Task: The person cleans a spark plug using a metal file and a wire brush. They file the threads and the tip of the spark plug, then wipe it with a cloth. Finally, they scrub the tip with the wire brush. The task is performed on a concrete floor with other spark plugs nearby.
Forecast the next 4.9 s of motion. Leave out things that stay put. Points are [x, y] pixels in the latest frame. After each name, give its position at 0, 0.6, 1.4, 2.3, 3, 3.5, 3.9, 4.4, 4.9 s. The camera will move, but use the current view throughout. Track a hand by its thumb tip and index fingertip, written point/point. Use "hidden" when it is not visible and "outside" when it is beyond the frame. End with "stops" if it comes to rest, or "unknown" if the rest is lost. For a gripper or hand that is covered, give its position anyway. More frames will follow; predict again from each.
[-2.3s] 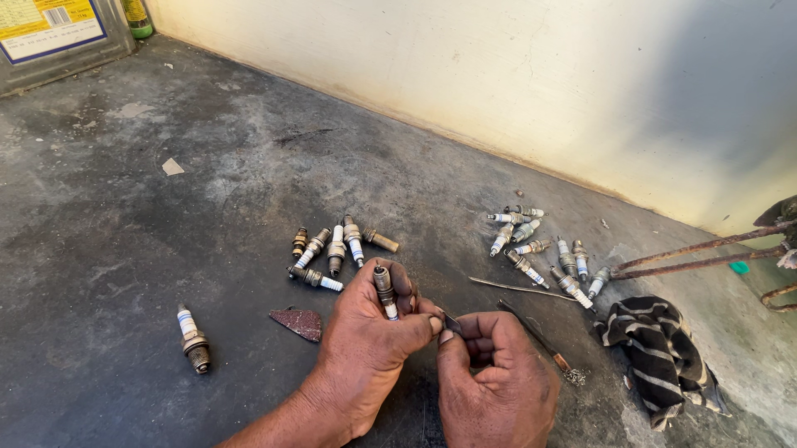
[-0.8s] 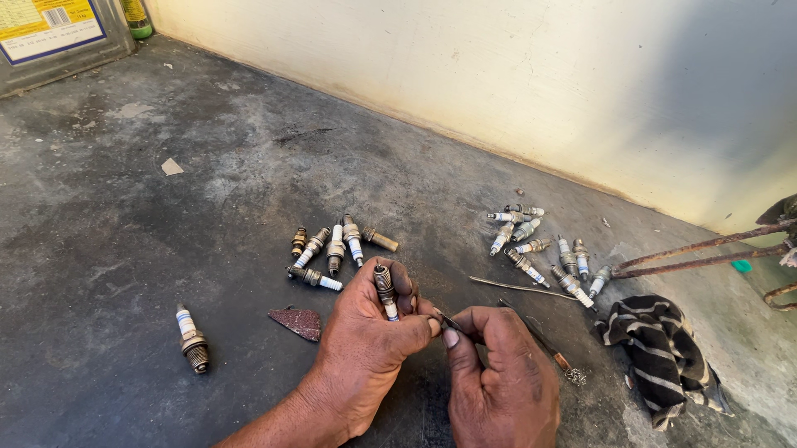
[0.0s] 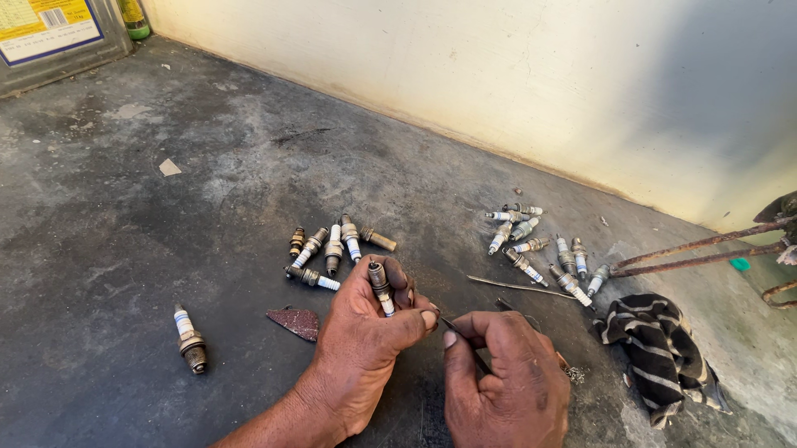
spark plug with white insulator: [381, 289] [383, 291] [386, 291] [387, 289] [382, 289] [386, 291] [396, 296] [399, 299] [402, 300]
left hand: [429, 321]/[405, 288] [431, 322]/[407, 292] [434, 325]/[409, 297] [424, 337]/[408, 280] [431, 328]/[409, 288] [436, 329]/[411, 295] [437, 329]/[417, 305] [434, 329]/[420, 308] [431, 328]/[421, 308]
right hand: [455, 338]/[465, 327] [453, 338]/[462, 334] [451, 334]/[463, 327] [451, 335]/[461, 327] [441, 337]/[455, 334] [444, 333]/[452, 332] [448, 330]/[452, 337] [450, 330]/[459, 331] [454, 335]/[463, 332]

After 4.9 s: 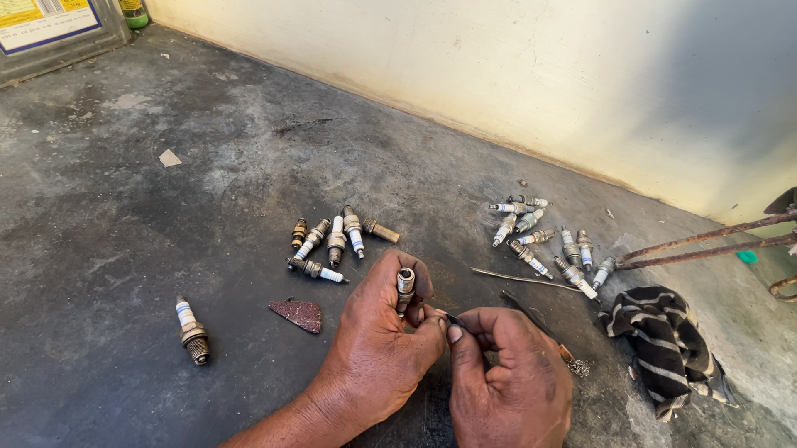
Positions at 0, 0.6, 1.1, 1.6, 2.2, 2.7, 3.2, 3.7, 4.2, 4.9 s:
spark plug with white insulator: [405, 291] [390, 282] [395, 284] [398, 282] [406, 287] [449, 302] [456, 298] [454, 296] [390, 273] [405, 272]
small flat metal blade: [456, 322] [461, 319] [455, 319] [470, 315] [491, 331] [483, 304] [481, 299] [516, 285] [484, 326] [488, 330]
left hand: [434, 319]/[424, 300] [436, 316]/[415, 290] [435, 317]/[417, 292] [445, 318]/[421, 291] [449, 284]/[445, 303] [463, 318]/[476, 284] [462, 308]/[478, 296] [449, 292]/[471, 294] [405, 280]/[406, 267] [420, 320]/[424, 265]
right hand: [458, 326]/[467, 323] [458, 325]/[469, 321] [452, 321]/[463, 319] [471, 317]/[481, 312] [493, 322]/[490, 310] [486, 315]/[493, 301] [494, 301]/[500, 293] [512, 293]/[517, 287] [489, 316]/[485, 306] [493, 317]/[487, 307]

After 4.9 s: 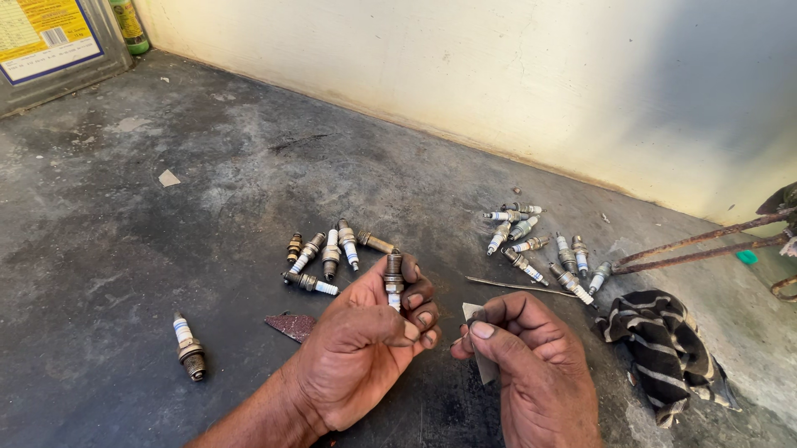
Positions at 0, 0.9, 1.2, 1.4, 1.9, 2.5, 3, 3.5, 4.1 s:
spark plug with white insulator: [394, 284] [422, 312] [423, 311] [423, 311] [424, 312] [425, 314] [424, 311] [428, 308] [420, 311]
small flat metal blade: [479, 339] [469, 305] [450, 308] [448, 308] [445, 310] [441, 322] [446, 312] stops
left hand: [409, 331]/[412, 277] [424, 332]/[428, 299] [422, 321]/[428, 301] [423, 318]/[430, 298] [425, 319]/[430, 298] [425, 318]/[429, 298] [424, 314]/[427, 297] [422, 305]/[424, 296] [423, 324]/[427, 300]
right hand: [483, 326]/[478, 317] [471, 311]/[478, 306] [458, 308]/[462, 296] [457, 311]/[460, 301] [451, 310]/[456, 305] [449, 315]/[452, 309] [453, 313]/[456, 305] [455, 308]/[460, 306] [448, 309]/[454, 306]

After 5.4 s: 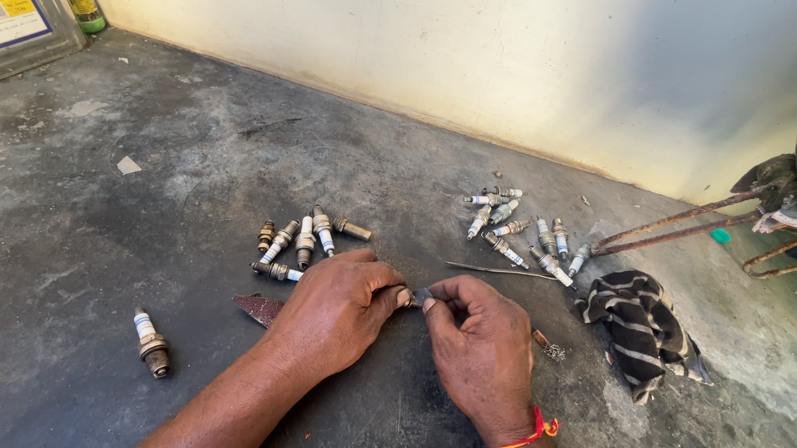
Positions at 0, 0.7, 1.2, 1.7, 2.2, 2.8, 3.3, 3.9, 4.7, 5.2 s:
small flat metal blade: [422, 296] [449, 284] [447, 285] [446, 285] [445, 285] [437, 287] [422, 296] [425, 305] [416, 300] [412, 296]
left hand: [407, 295]/[400, 288] [372, 321]/[392, 246] [382, 334]/[405, 249] [386, 333]/[405, 254] [419, 296]/[416, 269] [406, 319]/[407, 288] [401, 317]/[401, 289] [407, 310]/[402, 293] [399, 296]/[396, 287] [390, 306]/[400, 288]
right hand: [431, 297]/[434, 290] [457, 291]/[456, 282] [455, 290]/[452, 283] [452, 289]/[450, 283] [452, 289]/[450, 283] [442, 290]/[442, 289] [425, 296]/[429, 295] [432, 298]/[435, 297] [424, 302]/[427, 297] [422, 301]/[424, 293]

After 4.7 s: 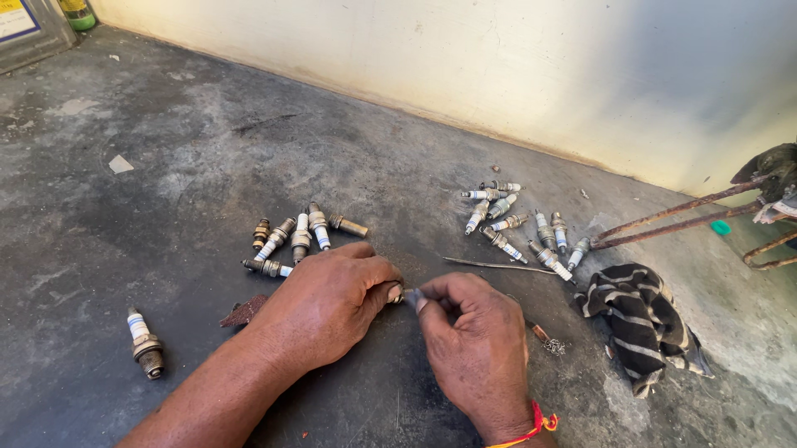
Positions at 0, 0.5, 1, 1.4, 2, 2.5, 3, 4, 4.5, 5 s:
left hand: [397, 293]/[394, 285] [388, 304]/[398, 285] [395, 295]/[387, 289] [398, 290]/[382, 294] [398, 287]/[383, 285] [394, 291]/[386, 284] [380, 306]/[385, 285] [391, 292]/[378, 296] [390, 285]/[383, 277] [389, 303]/[387, 287]

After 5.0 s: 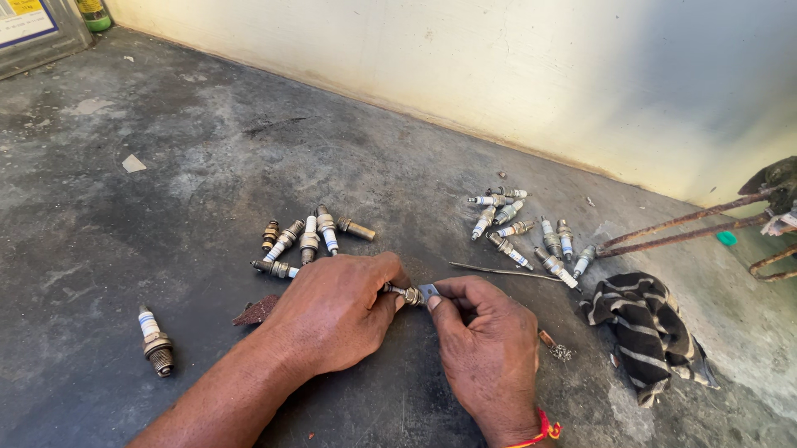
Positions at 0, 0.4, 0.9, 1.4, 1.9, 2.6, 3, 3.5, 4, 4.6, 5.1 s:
small flat metal blade: [427, 291] [423, 310] [426, 311] [439, 296] [427, 312] [437, 295] [437, 295] [430, 312] [431, 313] [431, 308] [430, 297]
left hand: [397, 306]/[395, 289] [404, 300]/[391, 297] [406, 299]/[392, 300] [404, 295]/[399, 283] [403, 291]/[387, 297] [405, 314]/[397, 279] [410, 304]/[404, 284] [409, 290]/[381, 298] [406, 288]/[384, 293] [405, 285]/[392, 286] [407, 294]/[393, 285]
right hand: [434, 294]/[439, 284] [431, 302]/[433, 300] [437, 303]/[439, 301] [443, 298]/[443, 294] [436, 302]/[441, 304] [442, 294]/[446, 287] [441, 294]/[445, 287] [441, 305]/[440, 304] [443, 306]/[442, 306] [443, 304]/[441, 296] [438, 299]/[440, 286]

